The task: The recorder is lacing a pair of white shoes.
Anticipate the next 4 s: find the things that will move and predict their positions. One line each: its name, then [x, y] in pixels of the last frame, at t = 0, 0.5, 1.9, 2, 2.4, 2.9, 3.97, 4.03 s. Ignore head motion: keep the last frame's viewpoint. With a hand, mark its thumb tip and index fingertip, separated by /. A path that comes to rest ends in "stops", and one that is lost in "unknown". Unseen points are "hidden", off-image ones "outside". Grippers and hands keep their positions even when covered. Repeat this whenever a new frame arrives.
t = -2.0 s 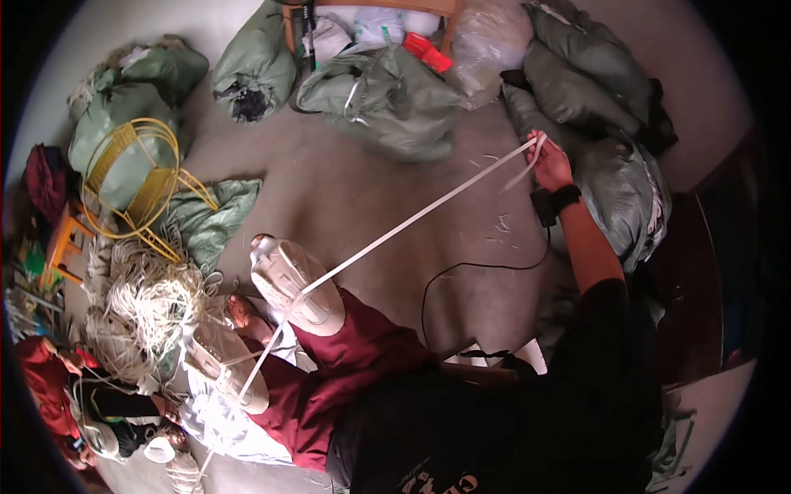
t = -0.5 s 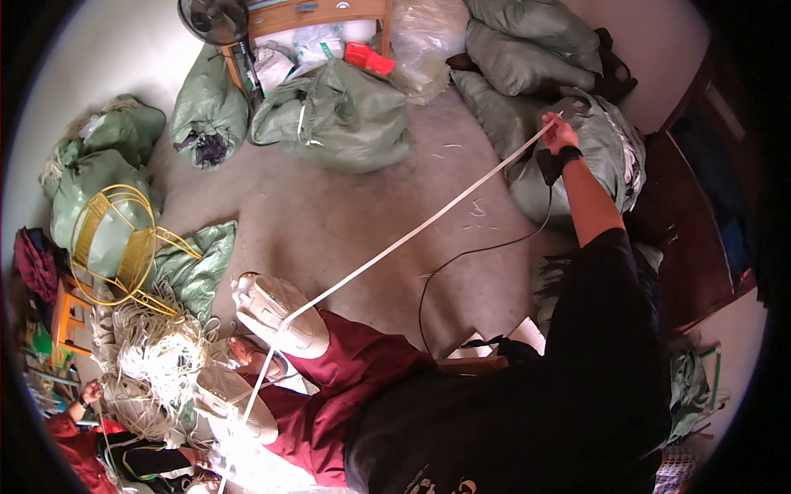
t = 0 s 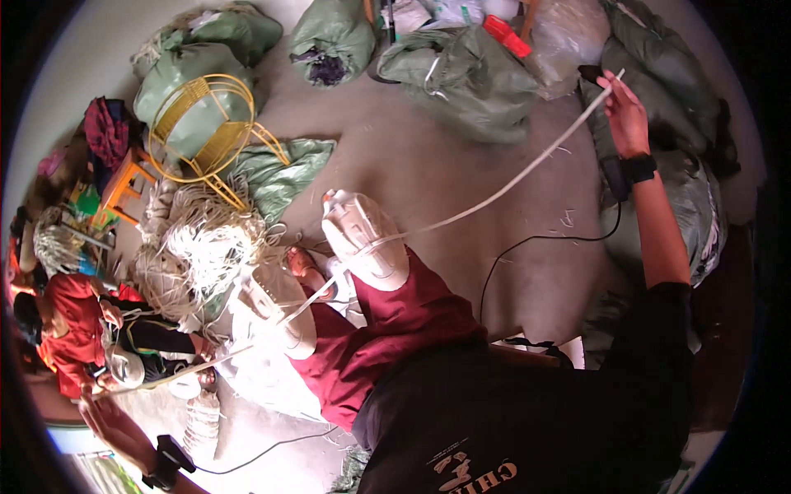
white shoelace: [368, 248] [334, 273] [307, 241] [308, 239] [311, 239] stops
left hand: [92, 401]/[88, 387] [277, 350]/[272, 332] [309, 216]/[302, 202] [308, 216]/[300, 201] [306, 213]/[300, 203] [300, 215]/[305, 205] [301, 209]/[310, 201] [301, 209]/[311, 202]
right hand: [617, 80]/[606, 70] [395, 187]/[382, 189] [324, 211]/[310, 199] [325, 211]/[310, 198] [321, 214]/[314, 200] [318, 215]/[317, 209] [319, 212]/[320, 205] [319, 211]/[321, 204]

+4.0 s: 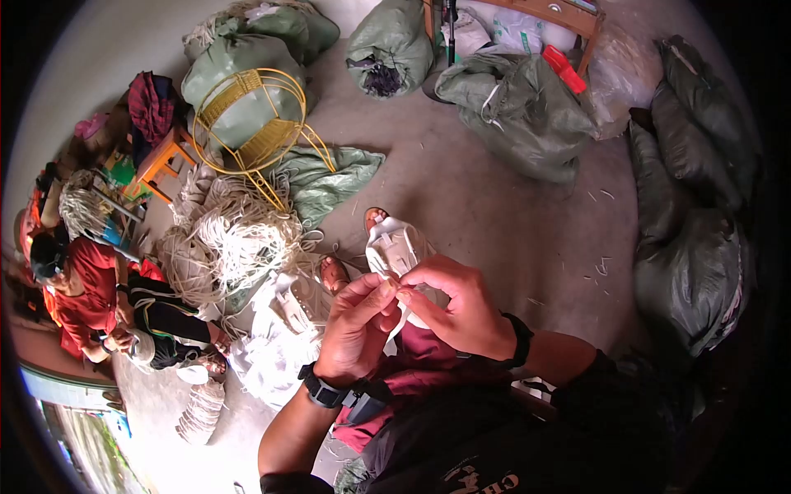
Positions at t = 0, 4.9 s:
white sneaker: [399, 254] [393, 282]
right hand: [408, 291]/[411, 283] [409, 277]/[416, 241]

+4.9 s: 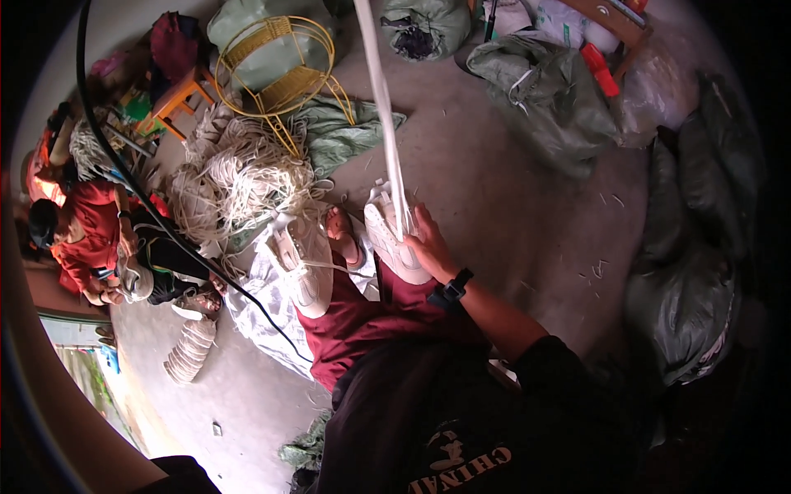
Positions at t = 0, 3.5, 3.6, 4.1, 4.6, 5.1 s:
white sneaker: [394, 237] [357, 226] [356, 226] [355, 221] [360, 233] [374, 260]
right hand: [409, 235]/[421, 203] [375, 221]/[382, 194] [375, 221]/[381, 194] [372, 219]/[380, 189] [377, 230]/[388, 196] [394, 257]/[410, 217]

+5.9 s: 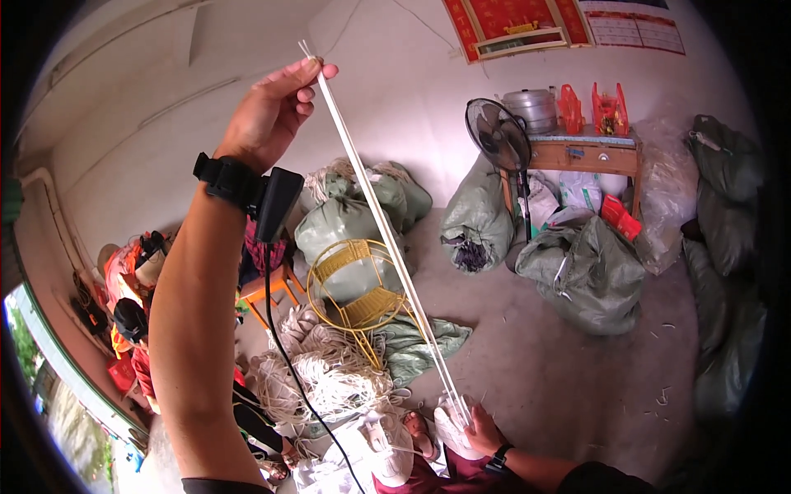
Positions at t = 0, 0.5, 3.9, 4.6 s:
white sneaker: [456, 430] [456, 426] [446, 416] [446, 421]
white shoelace: [387, 237] [388, 231] [408, 386] [433, 419]
left hand: [316, 59]/[328, 61] [319, 57]/[330, 58] [404, 350]/[410, 351] [430, 424]/[436, 422]
right hand: [469, 426]/[477, 405] [468, 422]/[477, 402] [452, 413]/[460, 395] [450, 425]/[462, 399]

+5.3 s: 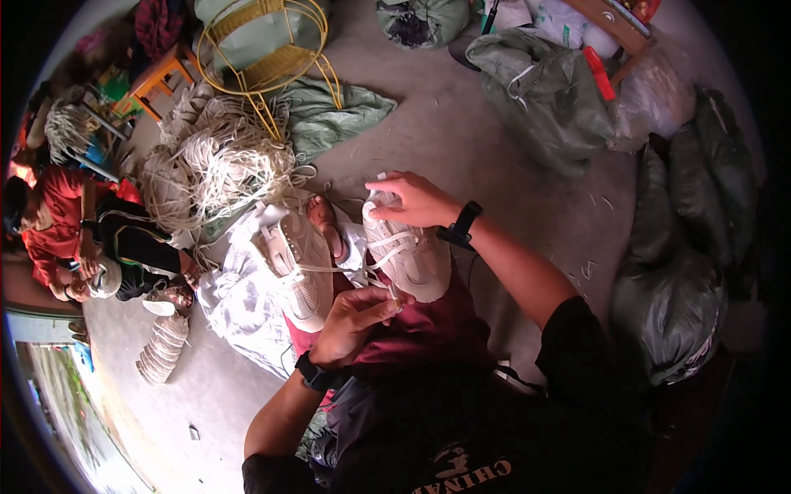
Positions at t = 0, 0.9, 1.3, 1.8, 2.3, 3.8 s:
white sneaker: [405, 245] [430, 237] [430, 237] [430, 237] [430, 237] [467, 234]
white shoelace: [383, 257] [398, 245] [420, 262] [423, 254] [435, 265] [466, 238]
left hand: [395, 304]/[402, 298] [401, 264]/[409, 261] [416, 267]/[423, 257] [405, 262]/[410, 257] [276, 259]/[288, 242] [460, 222]/[459, 215]
right hand: [380, 212]/[378, 187] [430, 228]/[417, 208] [436, 267]/[420, 255] [458, 262]/[455, 259] [676, 179]/[666, 158] [484, 227]/[476, 233]

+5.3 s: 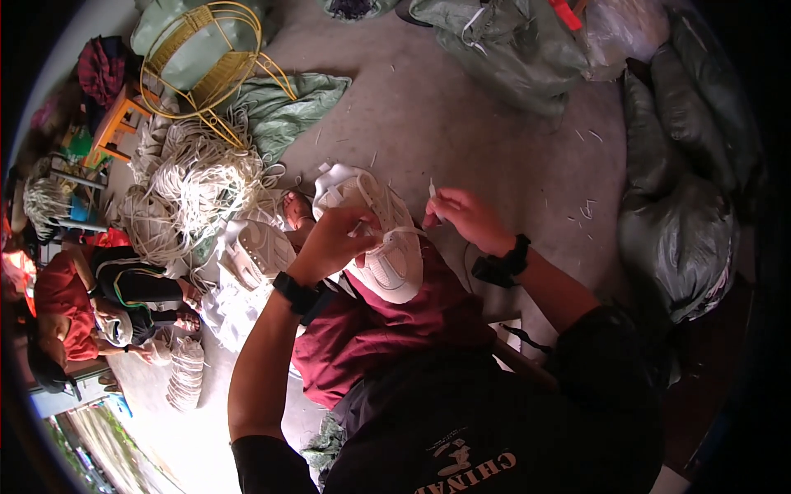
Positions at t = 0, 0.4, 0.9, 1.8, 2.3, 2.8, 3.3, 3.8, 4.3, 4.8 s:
white sneaker: [381, 233] [384, 232] [380, 234] [375, 237] [371, 240] [370, 239] [370, 240] [367, 241] [366, 244] [363, 246]
white shoelace: [398, 231] [396, 228] [396, 229] [392, 239] [390, 242] [385, 240] [383, 242] [380, 242] [376, 242] [373, 244]
left hand: [382, 236]/[380, 233] [384, 233]/[383, 229] [383, 235]/[381, 231] [378, 229]/[377, 231] [375, 235]/[375, 236] [374, 232]/[373, 233] [373, 232]/[374, 232] [371, 233]/[373, 232] stops
right hand: [437, 196]/[432, 210] [412, 223]/[417, 217] [411, 227]/[414, 228] [416, 218]/[407, 235] [413, 223]/[401, 234] [404, 238]/[408, 238] [402, 242]/[407, 239] [397, 247]/[402, 242] [393, 246]/[399, 242] [389, 252]/[397, 247]

